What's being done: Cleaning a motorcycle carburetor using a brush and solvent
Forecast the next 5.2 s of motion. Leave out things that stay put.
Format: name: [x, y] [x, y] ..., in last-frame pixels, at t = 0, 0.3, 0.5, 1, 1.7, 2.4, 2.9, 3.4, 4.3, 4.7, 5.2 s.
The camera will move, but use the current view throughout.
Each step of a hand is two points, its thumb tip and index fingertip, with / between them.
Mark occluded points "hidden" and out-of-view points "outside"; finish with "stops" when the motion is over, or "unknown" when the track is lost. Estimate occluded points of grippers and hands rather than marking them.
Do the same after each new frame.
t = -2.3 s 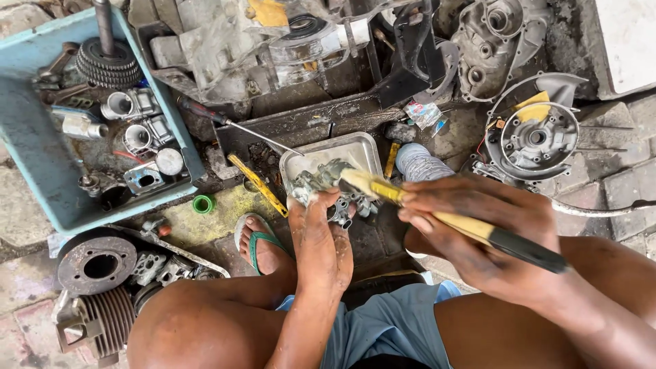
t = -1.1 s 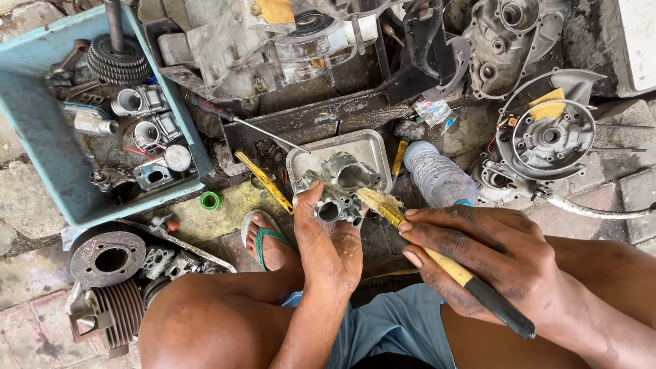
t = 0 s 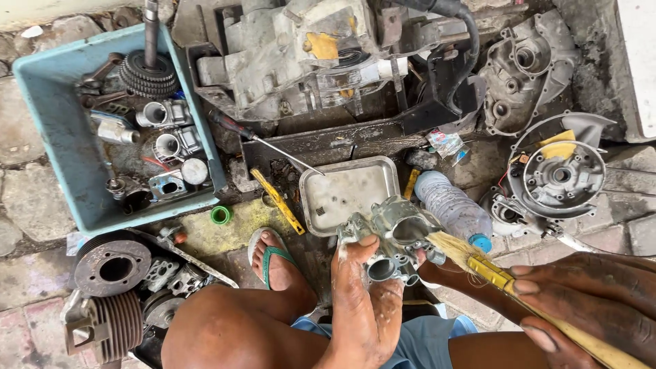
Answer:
yellow paintbrush with black handle tip: [543, 310] [534, 305] [537, 300] [551, 294] [462, 322] [490, 309] [378, 276] [89, 256] [150, 195] [77, 213] [98, 334]
silver carburetor body: [390, 241] [386, 236] [389, 235] [398, 243] [396, 229] [372, 224] [281, 234] [25, 247] [153, 163] [90, 195] [90, 195]
left hand: [371, 246]/[366, 240] [360, 248]/[360, 244] [366, 244]/[368, 242] [352, 268]/[369, 254] [371, 237]/[366, 232] [346, 222]/[344, 209] [260, 231]/[264, 230] outside/[7, 244] [161, 170]/[174, 166] [93, 237]/[104, 221] [52, 363]/[66, 344]
right hand: [523, 322]/[520, 284] [521, 327]/[514, 289] [536, 329]/[533, 286] [566, 324]/[550, 286] [469, 356]/[464, 323] [486, 315]/[463, 280] [398, 301]/[355, 266] [73, 271]/[61, 273] [146, 204]/[148, 200] [94, 227]/[101, 220] [76, 326]/[91, 323]

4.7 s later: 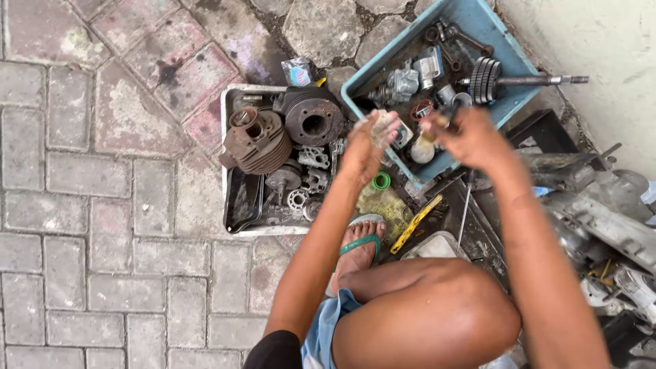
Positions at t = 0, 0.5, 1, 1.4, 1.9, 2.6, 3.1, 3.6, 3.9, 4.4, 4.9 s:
yellow paintbrush with black handle tip: [441, 123] [323, 171] [350, 187] [342, 189] [348, 186] [322, 169] [318, 177] [320, 181] [337, 177] [348, 180] [356, 180]
rusty brown finned engine cylinder: [256, 141] [256, 141] [256, 141] [256, 141] [256, 141] [253, 123] [242, 111] [230, 120] [231, 112] stops
left hand: [375, 115]/[380, 111] [270, 140]/[276, 136] [313, 197]/[302, 187] [323, 193]/[309, 181] [297, 176]/[286, 165] [254, 161]/[235, 122] [252, 125]/[221, 115] [240, 123]/[192, 115] [239, 146]/[215, 139] [320, 173]/[299, 157] [330, 169]/[300, 159]
right hand: [435, 141]/[435, 140] [332, 155]/[328, 160] [348, 183]/[344, 182] [341, 184]/[338, 182] [347, 181]/[344, 180] [321, 170]/[319, 161] [318, 174]/[316, 169] [317, 176]/[317, 172] [341, 169]/[337, 170] [355, 170]/[348, 173] [364, 171]/[358, 176]

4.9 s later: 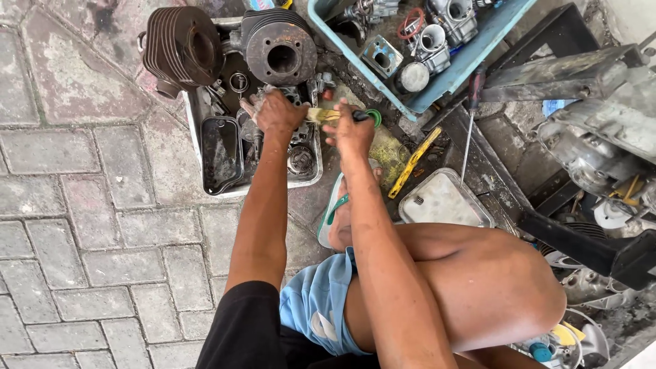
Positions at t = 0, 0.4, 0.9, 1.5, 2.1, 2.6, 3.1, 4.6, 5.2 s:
yellow paintbrush with black handle tip: [336, 115] [362, 110] [393, 81] outside [497, 239] [450, 230] [460, 227] outside outside
silver carburetor body: [291, 96] [290, 99] [325, 91] outside [589, 267] [560, 271] [587, 260] [607, 270] [603, 269]
left hand: [310, 108]/[275, 101] [307, 121]/[283, 109] [311, 83]/[319, 90] outside [622, 295]/[544, 237] [588, 289]/[517, 243] [633, 257]/[563, 235] [612, 258]/[587, 244] [607, 255]/[588, 244]
right hand: [344, 102]/[339, 111] [370, 99]/[359, 105] [410, 61]/[391, 71] outside [506, 229]/[496, 229] [447, 221]/[449, 220] [462, 220]/[458, 216] outside outside

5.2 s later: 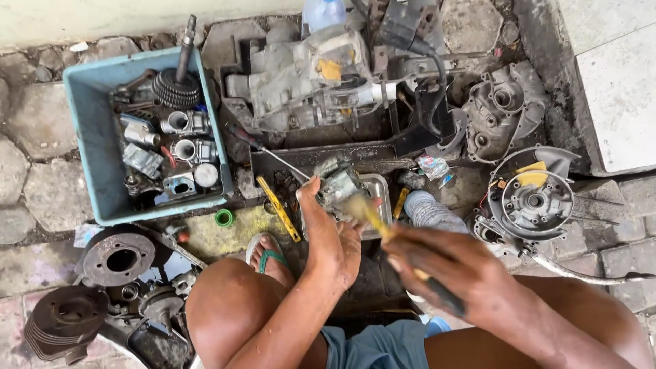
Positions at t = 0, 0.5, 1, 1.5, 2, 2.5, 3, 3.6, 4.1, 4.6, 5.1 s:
yellow paintbrush with black handle tip: [404, 254] [418, 235] [427, 240] [495, 218] [468, 246] [453, 291] [428, 299] [445, 271] [451, 260] [444, 260] [433, 246]
silver carburetor body: [338, 187] [344, 195] [360, 212] [383, 219] [366, 235] [361, 230] [357, 221] [354, 231] [356, 226] [350, 228] [349, 218]
left hand: [308, 188]/[323, 179] [319, 191]/[328, 183] [342, 198]/[362, 192] [362, 217]/[365, 205] [342, 245]/[338, 203] [329, 241]/[327, 203] [334, 230]/[318, 203] [333, 235]/[325, 204] [336, 224]/[340, 197] [322, 220]/[323, 206] [318, 201]/[343, 203]
right hand: [397, 267]/[388, 250] [409, 261]/[400, 243] [419, 258]/[404, 241] [485, 230]/[473, 221] [459, 262]/[447, 256] [438, 289]/[431, 269] [427, 301]/[422, 286] [436, 289]/[433, 272] [444, 270]/[439, 261] [432, 260]/[430, 256] [417, 255]/[412, 232]

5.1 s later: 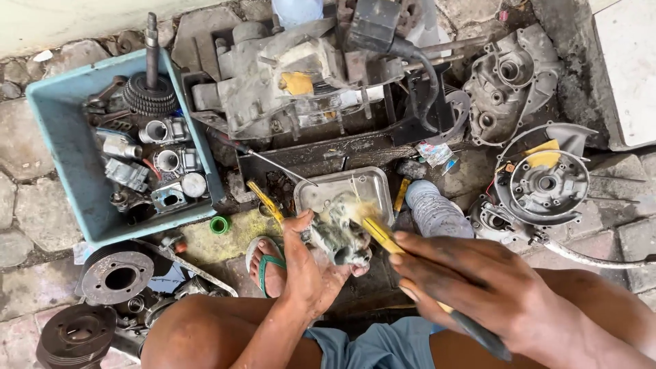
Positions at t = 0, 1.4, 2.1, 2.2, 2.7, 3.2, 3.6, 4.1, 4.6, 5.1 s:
yellow paintbrush with black handle tip: [425, 281] [517, 278] [496, 233] [501, 244] [482, 258] [475, 246] [518, 243] [537, 226] [599, 208] [609, 211]
silver carburetor body: [338, 234] [333, 221] [377, 246] [387, 247] [417, 228] [424, 211] [409, 212] [414, 230] [405, 228] [401, 223]
large clear plastic bottle with blue cap: [439, 213] [439, 213] [439, 213] [439, 213] [439, 223] [441, 226] [467, 196] [527, 136] outside outside
left hand: [302, 220]/[332, 216] [292, 209]/[340, 207] [346, 229]/[375, 231] [357, 230]/[382, 230] [402, 206]/[396, 215] [404, 195]/[399, 195] [394, 196]/[404, 209] [381, 217]/[409, 237] [364, 216]/[413, 236] [348, 213]/[384, 209]
right hand: [408, 290]/[400, 267] [530, 315]/[492, 276] [434, 199]/[470, 217] [437, 205]/[461, 211] [444, 196]/[458, 199] [448, 204]/[455, 205] [479, 181]/[467, 191] [542, 161]/[532, 148] [602, 165]/[648, 123] [579, 182]/outside

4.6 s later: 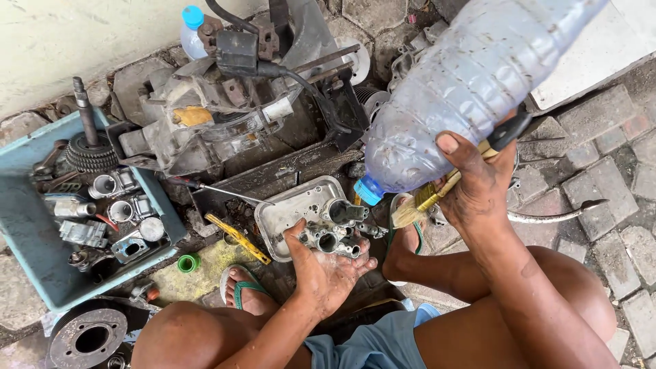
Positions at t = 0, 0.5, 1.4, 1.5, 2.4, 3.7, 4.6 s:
yellow paintbrush with black handle tip: [459, 174] [455, 176] [479, 175] [485, 173] [441, 222] [441, 141] [387, 271]
silver carburetor body: [338, 228] [333, 224] [327, 223] [326, 223] [323, 227] [318, 239] [313, 253]
large clear plastic bottle with blue cap: [477, 82] [479, 82] [487, 92] [489, 92] [436, 112] [348, 228] [348, 228]
left hand: [297, 225]/[349, 233] [281, 225]/[319, 215] [284, 219]/[318, 217] [286, 218]/[321, 218] [287, 220]/[325, 219] [279, 231]/[316, 222] [273, 241]/[319, 231]
right hand: [444, 139]/[478, 97] [424, 157]/[486, 91] [474, 136]/[514, 87] [477, 136]/[517, 87] [462, 116]/[438, 105] [407, 129]/[400, 126] [364, 295]/[368, 278]

